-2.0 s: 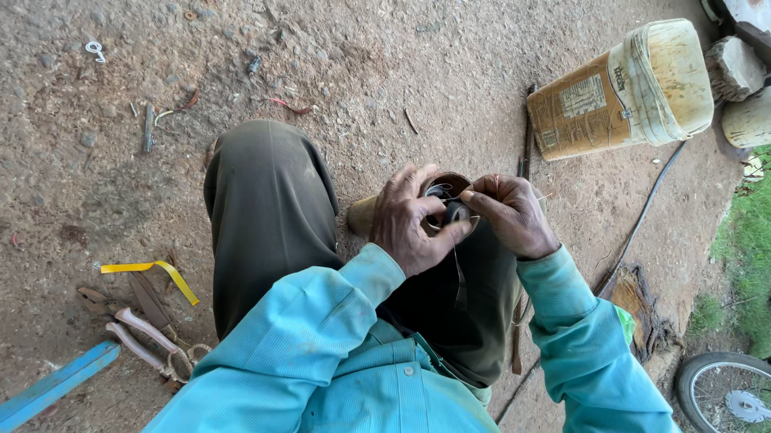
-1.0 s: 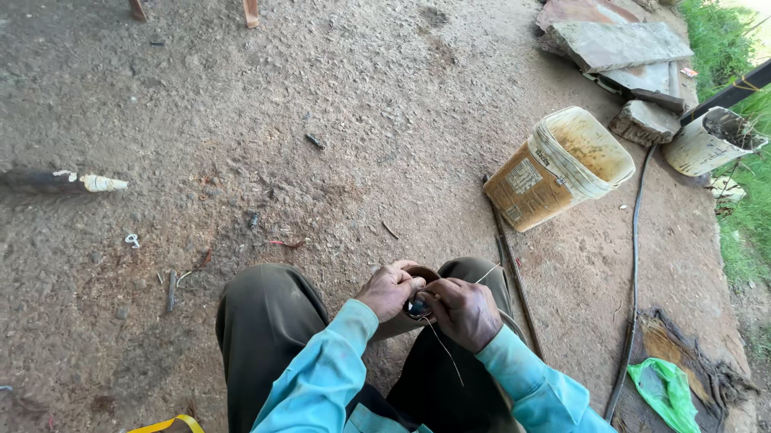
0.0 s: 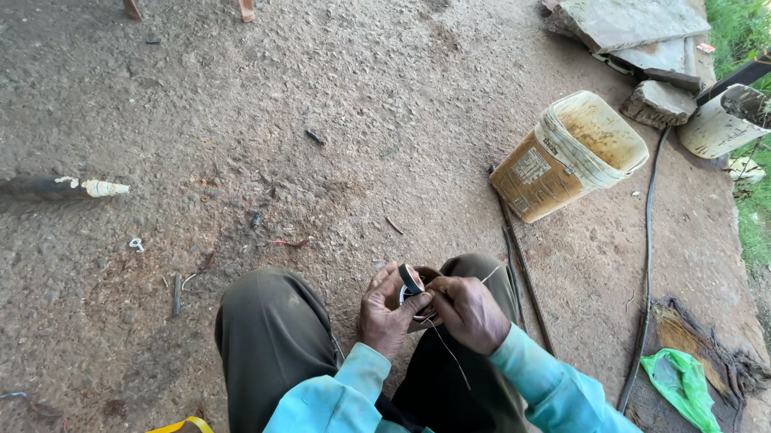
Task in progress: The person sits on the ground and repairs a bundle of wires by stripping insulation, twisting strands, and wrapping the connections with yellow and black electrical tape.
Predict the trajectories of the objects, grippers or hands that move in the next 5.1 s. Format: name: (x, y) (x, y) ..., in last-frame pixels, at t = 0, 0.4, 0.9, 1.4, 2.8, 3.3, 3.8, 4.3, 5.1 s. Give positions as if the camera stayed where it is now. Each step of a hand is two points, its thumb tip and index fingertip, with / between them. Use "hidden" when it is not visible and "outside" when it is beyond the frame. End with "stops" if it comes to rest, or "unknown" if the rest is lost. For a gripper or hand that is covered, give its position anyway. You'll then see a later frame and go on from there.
black electrical tape roll: (411, 279) (419, 285) (407, 308) (410, 283) (422, 307) (423, 301) (411, 285) (422, 288) (432, 310)
black and orange wire bundle: hidden hidden (427, 289) hidden (429, 293) (425, 290) (428, 286) (434, 308) (425, 293)
left hand: (429, 298)/(420, 277) (428, 290)/(427, 291) (425, 298)/(409, 297) (417, 294)/(415, 280) (429, 317)/(412, 309) (430, 309)/(418, 316) (418, 285)/(416, 296) (432, 312)/(425, 290) (428, 293)/(431, 294)
right hand: (433, 295)/(430, 295) (428, 312)/(430, 305) (428, 292)/(430, 288) (429, 285)/(425, 282) (431, 293)/(433, 291) (434, 290)/(427, 290) (434, 292)/(428, 285) (434, 311)/(434, 303) (430, 301)/(427, 291)

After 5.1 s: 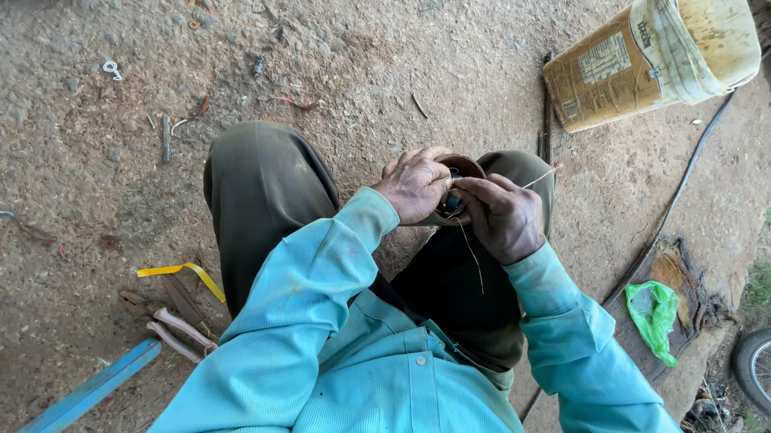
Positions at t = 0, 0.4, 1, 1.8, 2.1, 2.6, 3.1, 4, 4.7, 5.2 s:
black electrical tape roll: (452, 202) (446, 198) (442, 161) (448, 176) (454, 175) (450, 203) (446, 192) (429, 141) (386, 139) (376, 138)
black and orange wire bundle: (455, 182) (450, 179) (457, 183) (456, 204) (459, 201) (452, 181) (452, 174) (450, 170) (462, 194) (455, 195)
left hand: (452, 183)/(455, 185) (457, 210)/(439, 198) (453, 170)/(452, 157) (454, 194)/(445, 186) (458, 191)/(452, 189) (442, 187)/(453, 179) (453, 204)/(436, 207) (445, 161)/(431, 162) (412, 148)/(397, 160) (403, 145)/(391, 159)
right hand: (459, 192)/(458, 180) (455, 181)/(455, 179) (461, 188)/(459, 182) (457, 204)/(457, 199) (456, 201)/(461, 200) (456, 186)/(455, 178) (455, 176)/(454, 177) (443, 179)/(444, 173) (457, 180)/(453, 193) (451, 204)/(453, 180)

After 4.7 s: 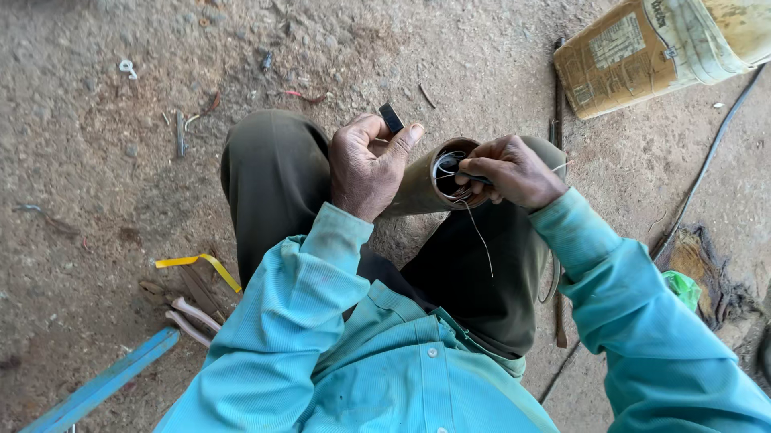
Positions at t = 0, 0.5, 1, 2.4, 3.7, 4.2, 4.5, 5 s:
black electrical tape roll: (392, 120) (382, 120) (385, 121) (412, 154) (485, 215) (488, 229) (495, 230) (496, 230)
black and orange wire bundle: (470, 177) (462, 175) (456, 176) (506, 209) (504, 213) (503, 227) stops
left hand: (418, 128)/(403, 142) (409, 126)/(398, 141) (412, 127)/(400, 142) (421, 169)/(424, 166) (483, 231)/(488, 222) (485, 237)/(488, 231) (492, 237)/(498, 231) (494, 239)/(498, 233)
right hand: (464, 163)/(461, 176) (459, 184)/(460, 159) (458, 175)/(466, 174) (529, 224)/(534, 189) (510, 219)/(505, 194) (516, 236)/(504, 208) (512, 234)/(501, 214) (510, 233)/(502, 223)

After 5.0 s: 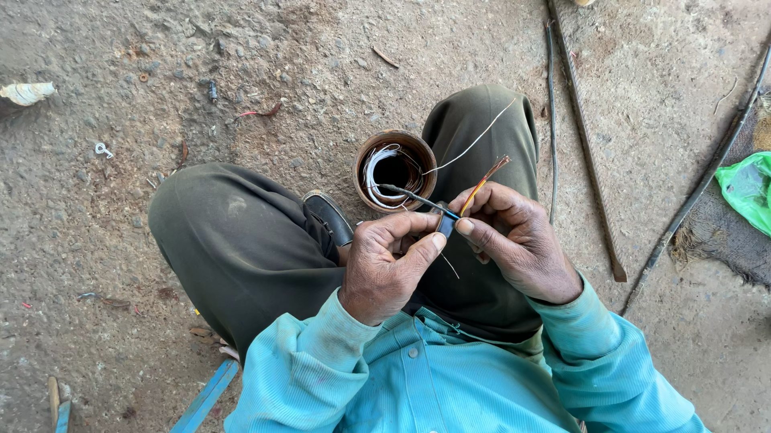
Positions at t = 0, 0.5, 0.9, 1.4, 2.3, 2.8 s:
black electrical tape roll: (445, 226) (442, 234) (433, 189) (421, 174) (407, 180) (418, 209)
black and orange wire bundle: (455, 216) (452, 214) (449, 188) (437, 194) stops
left hand: (443, 240)/(450, 228) (448, 261)/(452, 250) (436, 200)/(437, 165) (430, 183)/(418, 198) (436, 214)/(429, 182) (423, 174)/(410, 204)
right hand: (464, 224)/(454, 212) (464, 217)/(453, 213) (452, 199)/(440, 200) (434, 202)/(445, 198) (441, 213)/(429, 216) (426, 211)/(432, 199)

